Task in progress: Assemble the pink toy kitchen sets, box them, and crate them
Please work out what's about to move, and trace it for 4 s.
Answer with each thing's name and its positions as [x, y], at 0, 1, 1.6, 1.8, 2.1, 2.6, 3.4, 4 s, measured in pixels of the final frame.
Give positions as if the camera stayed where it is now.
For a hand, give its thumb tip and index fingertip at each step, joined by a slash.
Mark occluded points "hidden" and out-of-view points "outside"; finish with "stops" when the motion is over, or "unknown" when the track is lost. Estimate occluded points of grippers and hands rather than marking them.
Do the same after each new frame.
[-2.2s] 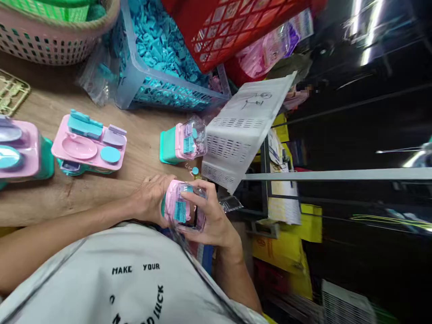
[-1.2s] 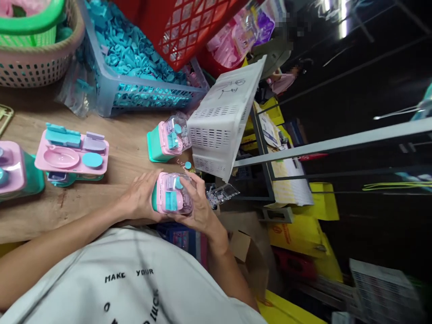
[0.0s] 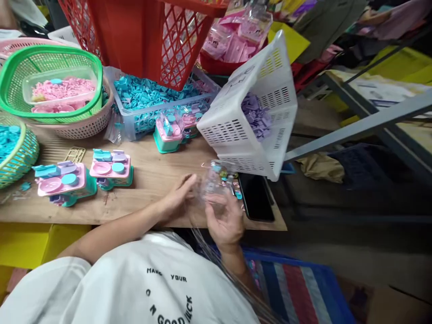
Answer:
pink and teal toy kitchen set: [111, 169] [111, 169] [125, 166] [130, 164] [129, 162] [145, 174] [162, 170] [162, 171]
clear plastic cover: [211, 189] [180, 192] [166, 179] [162, 176] [161, 180] [173, 206] [164, 168] [162, 165]
left hand: [195, 177]/[201, 179] [158, 181]/[158, 169] [131, 162]/[115, 144] [139, 163]/[118, 140] [137, 169]/[111, 139] [148, 198]/[126, 152] [167, 189]/[160, 158] [167, 188]/[161, 159]
right hand: [205, 203]/[229, 186] [168, 208]/[184, 170] [173, 191]/[175, 171] [172, 190]/[170, 169] [168, 190]/[164, 168] [182, 227]/[170, 186] [167, 185]/[151, 151] [163, 186]/[148, 152]

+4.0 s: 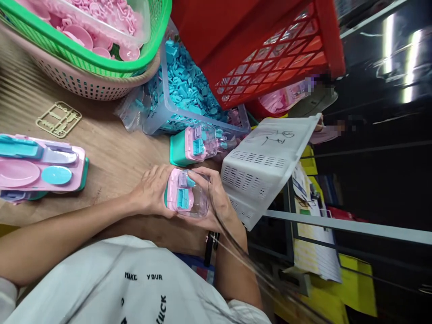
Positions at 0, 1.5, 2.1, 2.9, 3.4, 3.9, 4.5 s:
pink and teal toy kitchen set: [179, 191] [179, 194] [178, 194] [177, 195] [175, 191] [168, 172] [160, 150]
pink and teal toy kitchen set: [39, 168] [39, 168] [39, 168] [39, 168] [39, 168] [39, 168] [26, 166]
clear plastic cover: [194, 195] [192, 196] [191, 196] [192, 197] [191, 195] [182, 172] [171, 146]
clear plastic cover: [204, 190] [204, 190] [204, 190] [204, 190] [204, 190] [204, 190] [171, 193]
right hand: [178, 213]/[188, 173] [180, 216]/[179, 174] [178, 218]/[175, 173] [180, 216]/[177, 174] [176, 216]/[184, 170] [189, 181]/[207, 164] [193, 199]/[188, 186]

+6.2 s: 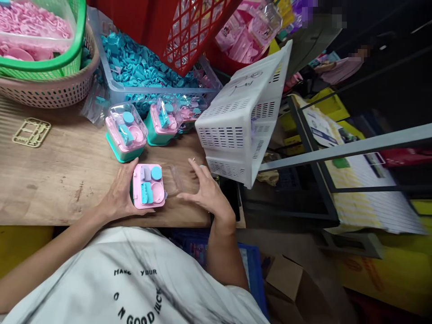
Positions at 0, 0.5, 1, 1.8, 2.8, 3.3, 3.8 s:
pink and teal toy kitchen set: [149, 186] [159, 185] [170, 187] [169, 188] [158, 159] [174, 206] [176, 193]
clear plastic cover: [182, 180] [177, 181] [170, 182] [166, 182] [169, 165] [194, 227] [196, 208]
left hand: [152, 210]/[138, 158] [163, 209]/[148, 159] [174, 205]/[160, 165] [173, 204]/[162, 169] unknown

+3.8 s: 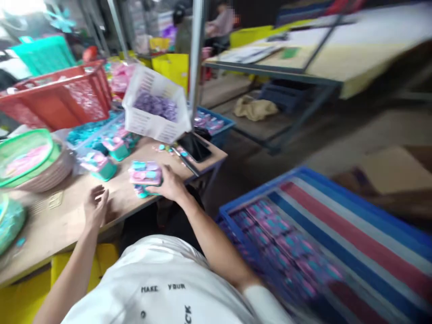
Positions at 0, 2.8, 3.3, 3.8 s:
pink and teal toy kitchen set: [99, 166] [97, 163] [108, 162] [109, 169]
pink and teal toy kitchen set: [146, 177] [144, 158] [147, 159] [150, 161]
clear plastic cover: [94, 159] [96, 156] [105, 157] [105, 162]
clear plastic cover: [145, 171] [141, 149] [146, 150] [149, 154]
left hand: [106, 190]/[100, 186] [106, 172]/[91, 164] [117, 173]/[102, 165] [116, 179]/[103, 171]
right hand: [144, 190]/[152, 166] [149, 169]/[156, 155] stops

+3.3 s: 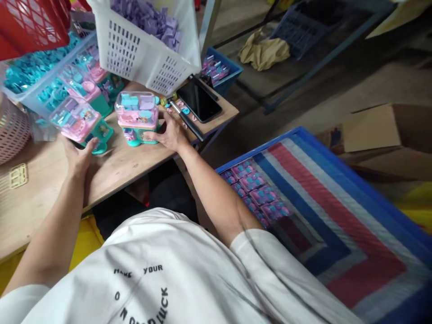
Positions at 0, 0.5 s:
left hand: [98, 140]/[73, 129] [98, 147]/[77, 138]

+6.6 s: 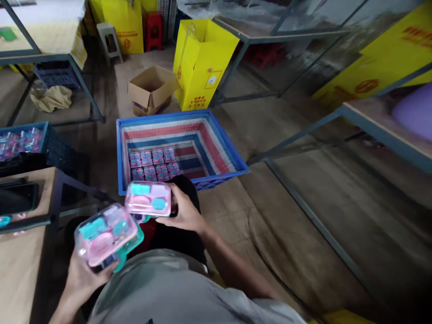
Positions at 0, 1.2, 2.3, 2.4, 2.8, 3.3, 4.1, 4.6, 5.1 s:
pink and teal toy kitchen set: [108, 238] [156, 163] [140, 142] [142, 140] [140, 146] stops
pink and teal toy kitchen set: [149, 201] [180, 160] [154, 145] [155, 144] [152, 147] [152, 148] [156, 147] [161, 145] [161, 146]
clear plastic cover: [105, 231] [156, 162] [140, 141] [142, 139] [140, 145] stops
clear plastic cover: [149, 196] [180, 158] [154, 144] [155, 143] [152, 146] [152, 147] [155, 146] [162, 144] [161, 145]
left hand: [121, 250]/[111, 233] [155, 173]/[150, 160] [144, 148]/[136, 144] [144, 147]/[137, 140] [138, 149]/[134, 142] [139, 145]/[138, 146] [140, 144]/[138, 145] [140, 146]/[139, 147] [146, 147]/[144, 144]
right hand: [156, 221]/[160, 190] [178, 166]/[182, 157] [153, 151]/[158, 145] [155, 149]/[159, 142] [155, 150]/[156, 144] [156, 152]/[155, 145] [156, 151]/[159, 145] [158, 149]/[164, 145] [159, 150]/[164, 145]

